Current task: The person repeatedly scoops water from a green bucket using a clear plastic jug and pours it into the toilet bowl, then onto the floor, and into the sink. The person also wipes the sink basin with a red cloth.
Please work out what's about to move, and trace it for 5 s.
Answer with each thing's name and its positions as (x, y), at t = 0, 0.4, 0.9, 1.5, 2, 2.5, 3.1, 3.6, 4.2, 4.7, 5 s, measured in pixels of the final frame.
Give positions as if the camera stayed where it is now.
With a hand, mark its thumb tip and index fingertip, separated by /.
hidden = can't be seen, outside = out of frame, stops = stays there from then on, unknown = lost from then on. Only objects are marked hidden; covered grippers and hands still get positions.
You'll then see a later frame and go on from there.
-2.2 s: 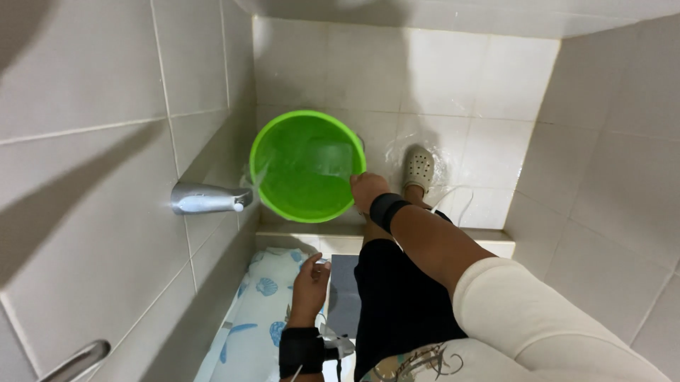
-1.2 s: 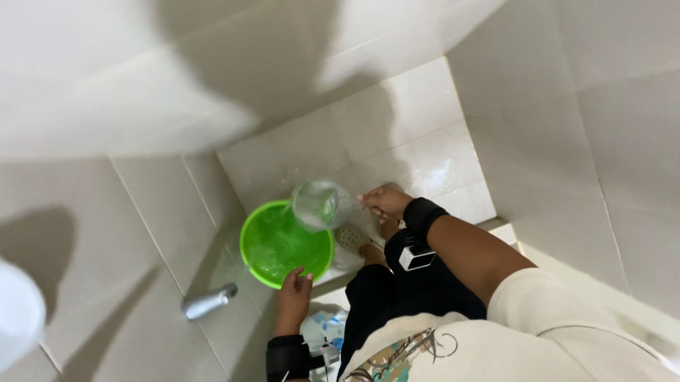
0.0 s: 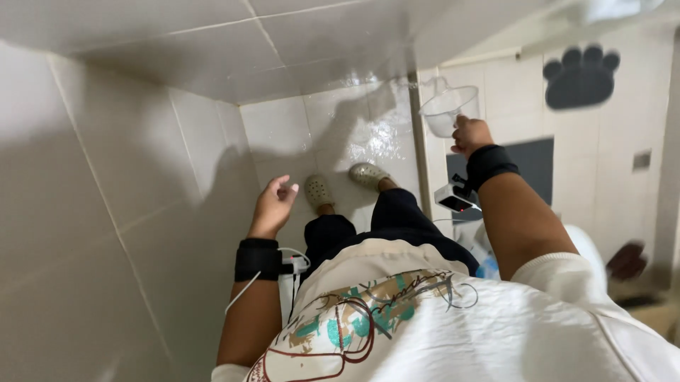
clear plastic jug: (449, 110) (450, 168) (455, 182) (437, 204) (388, 267) (374, 275) (383, 265) (416, 247) (466, 155) (499, 93) (539, 68)
left hand: (297, 187)/(288, 178) (308, 153)/(301, 143) (381, 123)/(375, 112) (425, 103)/(424, 94) (431, 135)/(435, 127) (409, 183)/(410, 176) (403, 179)/(402, 171) (428, 184)/(427, 174) (446, 97)/(447, 88) (490, 57)/(488, 51) (501, 48)/(500, 42)
right hand: (456, 115)/(450, 126) (463, 165)/(457, 175) (459, 198)/(451, 209) (420, 234)/(421, 229) (377, 280)/(359, 281) (361, 276)/(355, 283) (373, 275)/(358, 277) (406, 274)/(389, 284) (455, 174)/(448, 187) (480, 113)/(477, 122) (503, 95)/(502, 100)

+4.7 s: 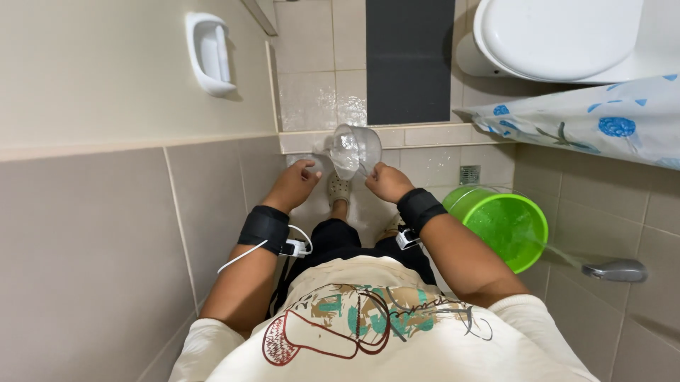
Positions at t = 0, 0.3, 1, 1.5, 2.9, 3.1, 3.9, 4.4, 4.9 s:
clear plastic jug: (354, 151) (341, 116) (457, 169) (510, 234) (504, 282) (510, 278) (505, 267) (501, 245) (501, 245)
left hand: (320, 175)/(312, 164) (314, 165)/(307, 154) (353, 160)/(345, 144) (425, 185)/(416, 166) (488, 247)/(480, 227) (490, 244)/(482, 224) (484, 231)/(474, 211) (459, 195)/(447, 174) (388, 116)/(380, 101)
right hand: (368, 180)/(376, 176) (357, 161)/(361, 157) (474, 192)/(471, 204) (538, 260)/(527, 269) (530, 307)/(520, 310) (536, 302)/(526, 307) (532, 291)/(525, 291) (524, 269)/(520, 265) (497, 244)/(492, 244)

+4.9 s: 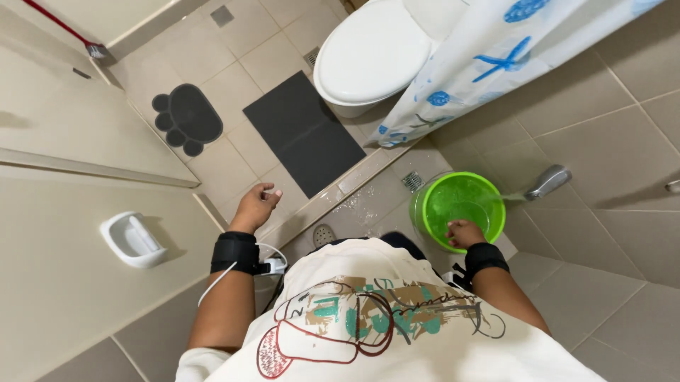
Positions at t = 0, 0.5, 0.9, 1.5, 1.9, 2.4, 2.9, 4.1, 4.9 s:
left hand: (280, 194)/(272, 187) (256, 185)/(250, 179) (233, 145)/(229, 145) (203, 29)/(200, 34) outside outside outside outside outside
right hand: (449, 223)/(447, 226) (453, 201)/(452, 207) (410, 158)/(410, 162) (336, 9)/(338, 16) outside outside outside outside outside

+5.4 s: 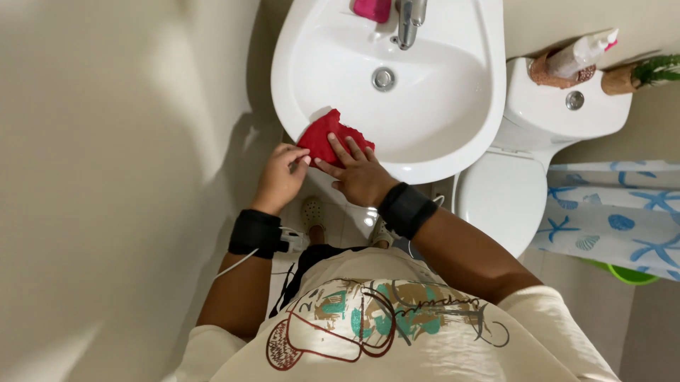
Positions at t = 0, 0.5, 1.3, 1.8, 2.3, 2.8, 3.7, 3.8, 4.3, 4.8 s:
red cloth: (334, 141) (437, 158) (365, 168) (347, 34) (283, 30) outside (277, 54) (277, 67) (347, 154) (422, 166)
left hand: (309, 159)/(309, 152) (319, 153)/(315, 146) (319, 156)/(312, 145) (310, 125)/(300, 110) (315, 120)/(292, 87) (315, 123)/(295, 94) (294, 127)/(278, 93) (287, 125)/(277, 99) (317, 141)/(314, 133) (354, 162)/(360, 144)
right hand: (333, 189)/(317, 163) (421, 198)/(419, 164) (378, 172)/(377, 157) (369, 52)/(363, 30) (304, 68)/(278, 55) (309, 4)/outside (295, 86)/(274, 73) (296, 108)/(279, 95) (359, 191)/(334, 173) (406, 204)/(400, 173)

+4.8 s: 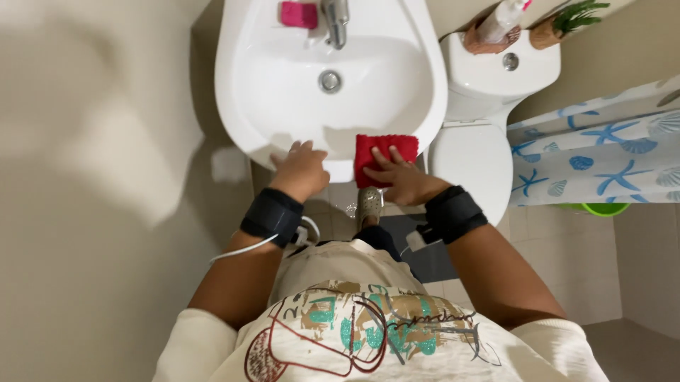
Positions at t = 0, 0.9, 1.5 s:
red cloth: (385, 159) (415, 13) outside
left hand: (321, 171)/(323, 153) (320, 163)/(277, 143) (315, 163)/(282, 148)
right hand: (381, 198)/(368, 170) (402, 43)/(400, 24) (370, 19)/(348, 4)

